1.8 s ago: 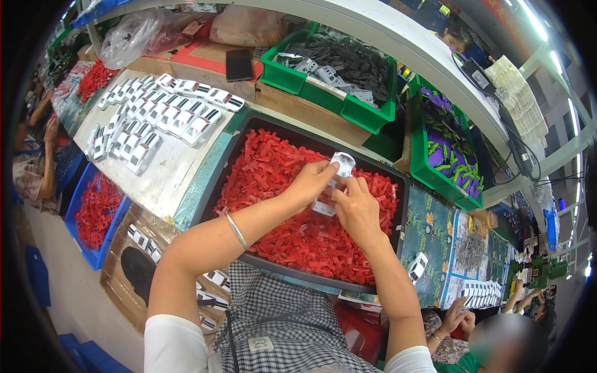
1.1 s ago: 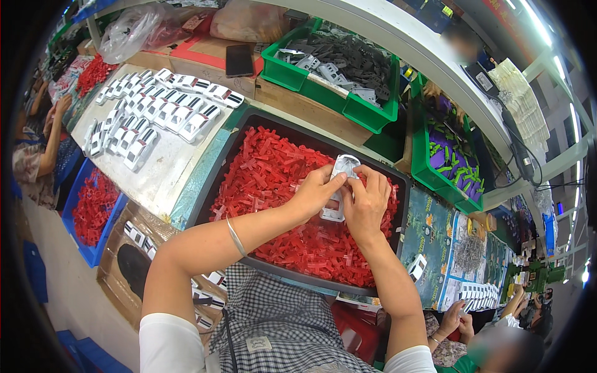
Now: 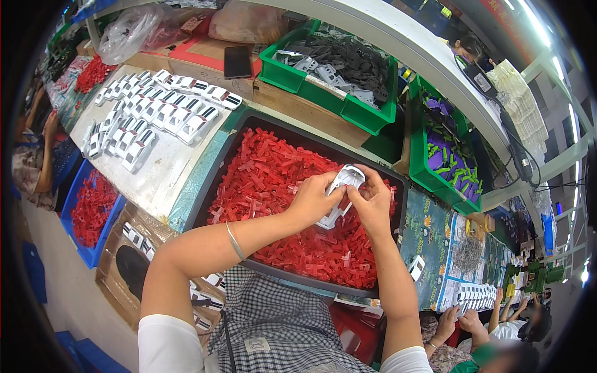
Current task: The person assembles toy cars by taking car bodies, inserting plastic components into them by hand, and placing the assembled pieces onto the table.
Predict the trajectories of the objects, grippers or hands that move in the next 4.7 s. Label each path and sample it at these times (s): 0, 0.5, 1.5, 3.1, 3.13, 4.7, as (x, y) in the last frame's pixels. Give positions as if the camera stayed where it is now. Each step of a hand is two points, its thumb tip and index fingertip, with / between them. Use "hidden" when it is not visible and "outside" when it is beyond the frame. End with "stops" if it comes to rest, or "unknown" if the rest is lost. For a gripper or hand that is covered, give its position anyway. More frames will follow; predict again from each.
white toy car body: (340, 195) (340, 197) (155, 152) (146, 152) stops
white toy car body: hidden hidden (406, 267) (331, 187) (330, 187) (339, 199)
left hand: (344, 189)/(342, 188) (342, 192)/(340, 189) (148, 149)/(147, 134) (328, 172)/(335, 170) (328, 172)/(335, 169) (332, 184)/(338, 179)
right hand: (350, 187)/(359, 164) (346, 190)/(353, 174) (373, 283)/(390, 269) (364, 227)/(363, 227) (363, 226)/(363, 224) (340, 199)/(340, 195)

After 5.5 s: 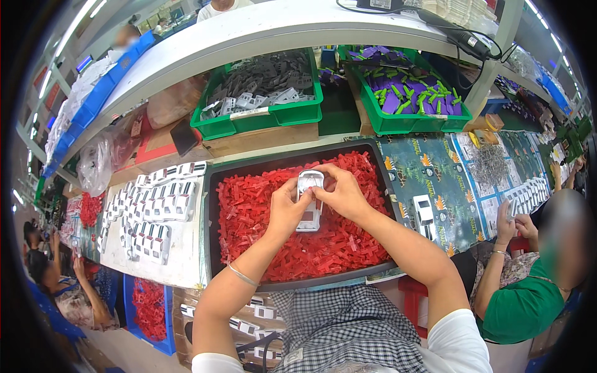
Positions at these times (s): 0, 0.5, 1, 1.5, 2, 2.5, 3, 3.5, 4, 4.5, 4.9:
white toy car body: (162, 243) (162, 243) (162, 243) (162, 243) (162, 243) (162, 243) (162, 243) (162, 243) (157, 243) (151, 244) (151, 248)
white toy car body: (309, 200) (311, 200) (256, 197) (180, 237) (197, 251) stops
white toy car body: hidden hidden hidden (133, 242) (133, 242) (133, 242) (137, 246) (119, 244) (119, 239) stops
left hand: (311, 191)/(310, 181) (310, 194)/(311, 184) (257, 207)/(252, 181) (188, 240)/(179, 230) (131, 237)/(126, 235) (127, 238)/(119, 236) (133, 245)/(134, 247) (137, 232)/(125, 228) (171, 252)/(157, 232) (163, 256)/(150, 240) (162, 259)/(149, 246)
right hand: (315, 189)/(314, 168) (315, 191)/(317, 176) (323, 179)/(324, 160) (322, 187)/(318, 179) (325, 201)/(320, 197) (350, 182)/(348, 180) (337, 192)/(337, 187) (346, 191)/(343, 188) (337, 189)/(338, 186) (336, 204)/(332, 198) (333, 221)/(329, 211)

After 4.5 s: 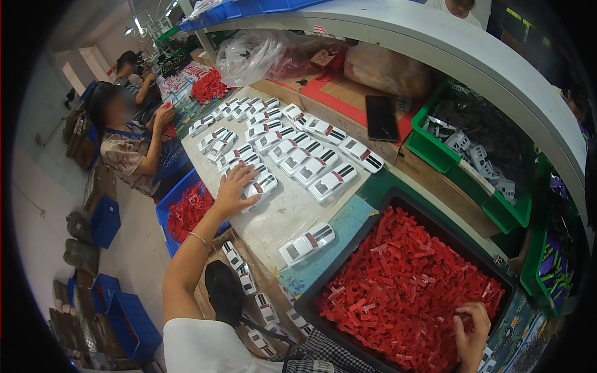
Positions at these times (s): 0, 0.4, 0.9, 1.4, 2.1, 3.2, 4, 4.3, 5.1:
white toy car body: (259, 189) (257, 194) (239, 174) stops
white toy car body: (307, 243) (307, 243) (307, 243) (266, 190) (238, 155) (247, 169) stops
white toy car body: hidden hidden hidden hidden outside (487, 372) (462, 262) (459, 260) (459, 252)
white toy car body: (251, 177) (247, 180) (235, 169) (235, 169) hidden hidden hidden hidden hidden
white toy car body: (243, 166) (241, 169) (230, 166) (230, 166) hidden hidden hidden hidden hidden
left hand: (257, 199)/(257, 173) (252, 199)/(249, 177) (257, 183)/(255, 167) (265, 206)/(266, 184) (238, 157)/(235, 141) outside/(487, 372) (464, 241)/(475, 250) (462, 238)/(471, 248) (459, 231)/(469, 240)
right hand: (457, 318)/(461, 313) (447, 334)/(454, 327) (445, 336)/(452, 329) (451, 327)/(456, 320) (490, 362)/(505, 358) outside (445, 335)/(448, 329) (458, 305)/(460, 301) (448, 310)/(447, 304)

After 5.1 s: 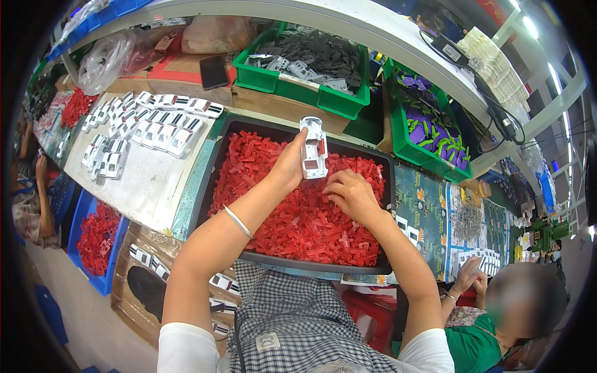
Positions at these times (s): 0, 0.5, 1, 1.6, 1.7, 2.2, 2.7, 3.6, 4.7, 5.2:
white toy car body: (313, 147) (319, 150) (331, 159) (333, 169) (334, 169) (335, 169) (333, 170) (334, 176) (324, 163) (136, 169)
small red plastic insert: hidden (329, 180) (336, 160) hidden hidden hidden hidden hidden hidden hidden
left hand: (303, 130)/(319, 134) (311, 134)/(323, 139) (326, 147)/(337, 149) (327, 153)/(339, 157) (328, 153)/(340, 158) (332, 156)/(344, 160) (328, 155)/(340, 160) (333, 169)/(338, 169) (321, 163)/(320, 157) (143, 176)/(132, 160)
right hand: (334, 199)/(328, 193) (335, 182)/(336, 176) (339, 170)/(339, 164) (337, 174)/(336, 168) (337, 173)/(337, 167) (336, 171)/(339, 164) (338, 173)/(337, 166) (335, 178)/(341, 146) (352, 164)/(357, 148) (418, 262)/(430, 252)

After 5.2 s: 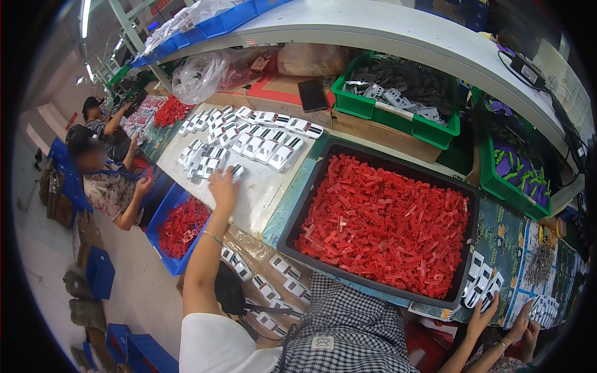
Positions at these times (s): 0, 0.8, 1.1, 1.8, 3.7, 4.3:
white toy car body: (491, 291) (484, 291) (506, 294) (421, 188) (421, 215) (425, 220)
left hand: (240, 181)/(230, 166) (345, 193)/(360, 173) (414, 257)/(442, 246) (414, 182)/(422, 168) (414, 199)/(423, 196) (418, 204)/(423, 201)
right hand: (483, 302)/(497, 293) (478, 299)/(488, 288) (491, 296)/(498, 289) (417, 265)/(414, 259) (419, 217)/(426, 212) (423, 215)/(435, 207)

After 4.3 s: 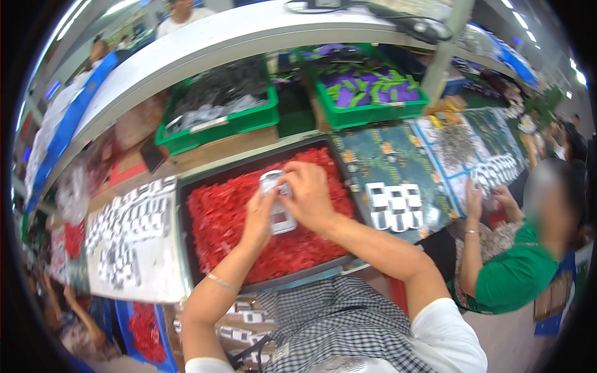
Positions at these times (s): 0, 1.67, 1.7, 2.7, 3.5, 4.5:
white toy car body: (278, 201) (257, 203) (256, 203) (147, 207) (122, 269) (134, 270)
white toy car body: (412, 205) (412, 205) (412, 205) (412, 205) (411, 202) (262, 196)
left hand: (270, 190)/(276, 184) (249, 192)/(245, 182) (250, 192)/(245, 182) (155, 215)/(142, 201) (131, 255)/(117, 246) (250, 180)/(263, 182)
right hand: (279, 197)/(282, 183) (252, 198)/(254, 177) (252, 198)/(254, 177) (354, 201)/(358, 183) (428, 213)/(431, 203) (331, 228)/(328, 223)

